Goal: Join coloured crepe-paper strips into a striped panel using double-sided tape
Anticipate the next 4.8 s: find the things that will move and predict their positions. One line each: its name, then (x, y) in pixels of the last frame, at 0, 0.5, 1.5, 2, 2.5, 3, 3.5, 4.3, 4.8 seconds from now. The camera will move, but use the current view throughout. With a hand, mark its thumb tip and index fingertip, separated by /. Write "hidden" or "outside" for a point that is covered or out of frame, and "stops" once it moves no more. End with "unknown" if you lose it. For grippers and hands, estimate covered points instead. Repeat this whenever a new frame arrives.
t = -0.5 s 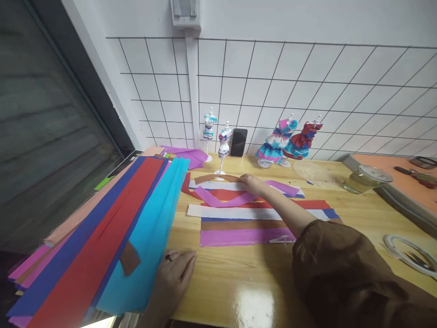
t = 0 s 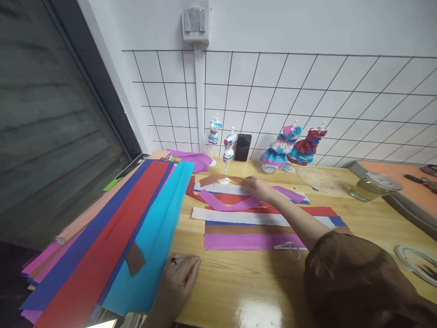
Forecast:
brown crepe-paper strip: (229, 179) (234, 165) (262, 153) (268, 146) (179, 249) (148, 242) (160, 246) (166, 255) (166, 255)
left hand: (196, 263)/(201, 261) (196, 265)/(201, 261) (197, 263)/(199, 258) (195, 265)/(189, 242) (205, 257)/(214, 251) (163, 242)/(166, 243) (173, 244)/(169, 238) (178, 253)/(178, 251) (178, 254)/(178, 251)
right hand: (251, 187)/(244, 187) (252, 176)/(242, 167) (293, 171)/(276, 151) (321, 205)/(310, 167) (214, 291)/(206, 251) (263, 257)/(249, 247) (274, 206)/(265, 204) (234, 201)/(232, 200) (226, 199)/(224, 199)

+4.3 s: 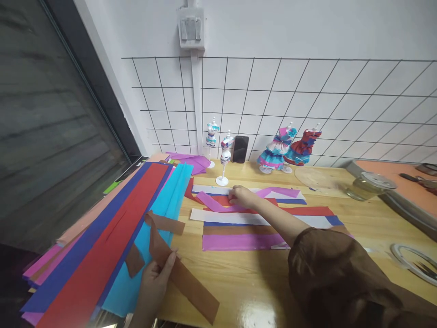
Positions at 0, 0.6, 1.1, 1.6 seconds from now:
loose magenta crepe-paper strip: (240, 208) (237, 206) (235, 209) (232, 195)
narrow red crepe-paper strip: (224, 201) (224, 201) (215, 204) (212, 190)
right hand: (232, 202)/(231, 201) (224, 200)/(222, 200) (215, 204)/(212, 191) (225, 188)/(216, 174)

